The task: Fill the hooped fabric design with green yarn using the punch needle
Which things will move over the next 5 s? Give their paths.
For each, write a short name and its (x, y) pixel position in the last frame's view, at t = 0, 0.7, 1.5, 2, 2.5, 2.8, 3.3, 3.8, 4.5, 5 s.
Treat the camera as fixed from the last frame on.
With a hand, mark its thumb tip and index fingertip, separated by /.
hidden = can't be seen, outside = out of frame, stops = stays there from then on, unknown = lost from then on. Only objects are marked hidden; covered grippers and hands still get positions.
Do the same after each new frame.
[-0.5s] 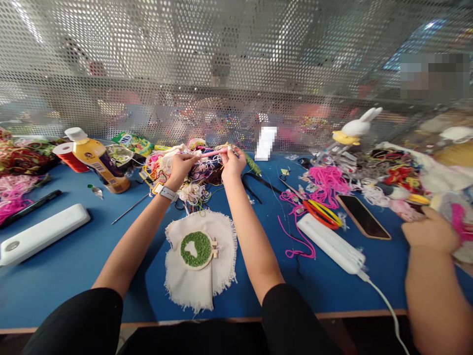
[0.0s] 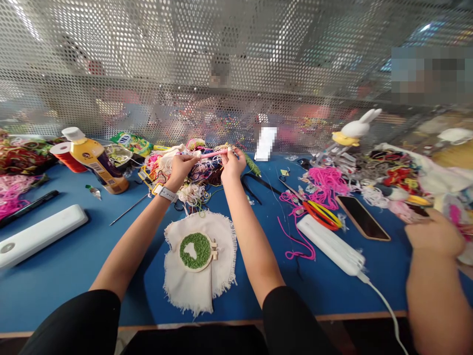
pink punch needle: (211, 154) (209, 153) (206, 148) (209, 155) (191, 228) (191, 231) (192, 237) stops
left hand: (199, 158)/(197, 155) (205, 159)/(205, 162) (199, 153)/(197, 156) (198, 159)/(196, 156) (182, 227)/(186, 223) (180, 233)/(186, 231) (176, 238)/(185, 234) stops
right hand: (230, 148)/(234, 149) (223, 145)/(227, 146) (224, 141)/(224, 144) (227, 155)/(230, 158) (213, 231)/(220, 228) (214, 234)/(213, 223) (218, 240)/(217, 245) (221, 243)/(214, 245) (222, 248)/(218, 248) (221, 248)/(219, 246)

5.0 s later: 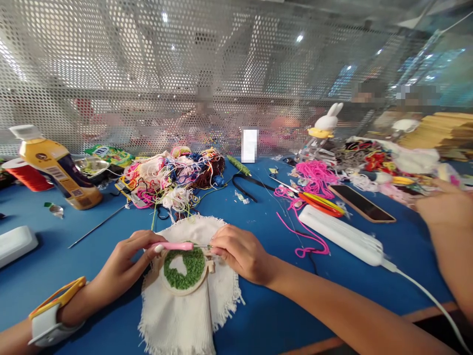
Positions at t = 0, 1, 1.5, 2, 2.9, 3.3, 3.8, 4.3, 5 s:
pink punch needle: (177, 247) (178, 248) (180, 238) (178, 234) (178, 234) (181, 233) (178, 234) stops
left hand: (158, 249)/(167, 247) (159, 250)/(169, 247) (157, 251)/(165, 236) (153, 236)/(152, 226) (149, 230)/(152, 226) (153, 237)/(159, 227) (150, 233)/(156, 224) (147, 233)/(157, 231) (149, 233)/(159, 231)
right hand: (216, 251)/(212, 250) (212, 251)/(209, 249) (217, 237)/(213, 242) stops

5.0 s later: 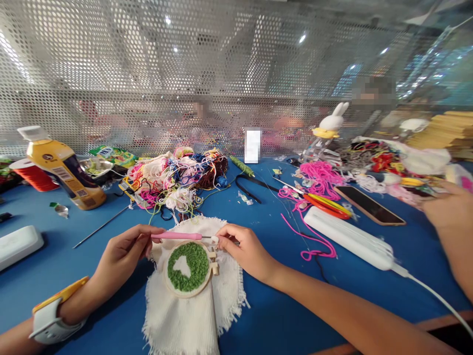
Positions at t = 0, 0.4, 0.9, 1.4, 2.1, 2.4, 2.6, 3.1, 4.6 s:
pink punch needle: (180, 236) (182, 237) (183, 235) (184, 235) (185, 237) (185, 237) (189, 238) (188, 243) (184, 232)
left hand: (152, 234)/(162, 232) (154, 236)/(164, 234) (158, 234)/(164, 231) (160, 234)/(161, 234) (163, 234)/(164, 236) (162, 235)/(165, 235) (163, 241)/(169, 234) (168, 251)/(176, 243) (162, 239)/(170, 233)
right hand: (219, 238)/(217, 245) (219, 236)/(219, 246) (219, 236)/(219, 246) (219, 234)/(219, 244) (219, 233)/(219, 243) (220, 231)/(223, 241) (221, 230)/(226, 241) (221, 233)/(227, 246) (231, 209)/(222, 218)

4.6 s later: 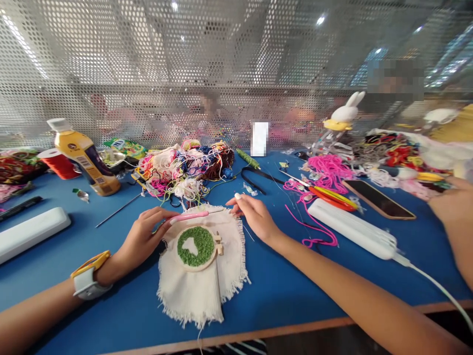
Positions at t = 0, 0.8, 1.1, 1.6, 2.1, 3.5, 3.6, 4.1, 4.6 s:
pink punch needle: (192, 216) (243, 188) (268, 194) (266, 191) (239, 207) (229, 253) (231, 233) (229, 223) (228, 216)
embroidery hoop with white fabric and green design: (197, 248) (197, 248) (194, 249) (205, 238) (210, 233) (206, 239) (210, 235) stops
green yarn strand: (164, 202) (219, 179) (219, 197) (220, 196) (207, 195) (200, 205) (202, 202) (221, 210) (244, 187)
left hand: (172, 222)/(179, 217) (174, 246)/(176, 213) (181, 266)/(182, 226) (198, 263)/(203, 211) (205, 261)/(207, 207) (205, 263)/(209, 217) (204, 250)/(207, 211) (211, 193)/(230, 203) (251, 157)/(249, 162)
right hand: (236, 197)/(227, 205) (241, 196)/(244, 206) (247, 191)/(250, 197) (244, 189)/(241, 193) (218, 211)/(222, 217) (213, 237)/(214, 246) (212, 231)/(211, 235) (212, 228)/(206, 221) (212, 225)/(211, 220)

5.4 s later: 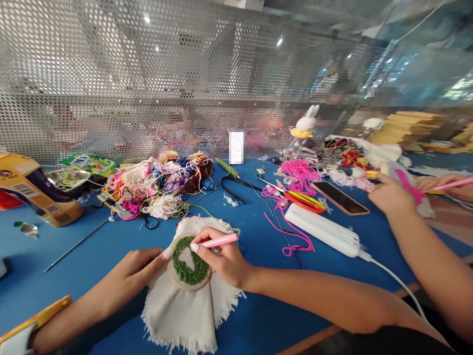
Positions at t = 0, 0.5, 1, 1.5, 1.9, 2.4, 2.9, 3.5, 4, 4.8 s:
embroidery hoop with white fabric and green design: (191, 261) (186, 265) (184, 268) (183, 271) stops
green yarn strand: (205, 211) (202, 212) (198, 209) (195, 212) (195, 212) (193, 213) (193, 213) (207, 222) stops
left hand: (167, 255)/(165, 270) (177, 262)/(177, 264) unknown
right hand: (195, 248)/(194, 248) (192, 253)/(190, 252) (189, 253)/(189, 252) (190, 251)/(189, 254) (193, 250)/(193, 254) (200, 244)/(201, 249) (202, 241)/(203, 248) (198, 247)/(199, 252) (193, 253)/(193, 255) (200, 247)/(201, 251)

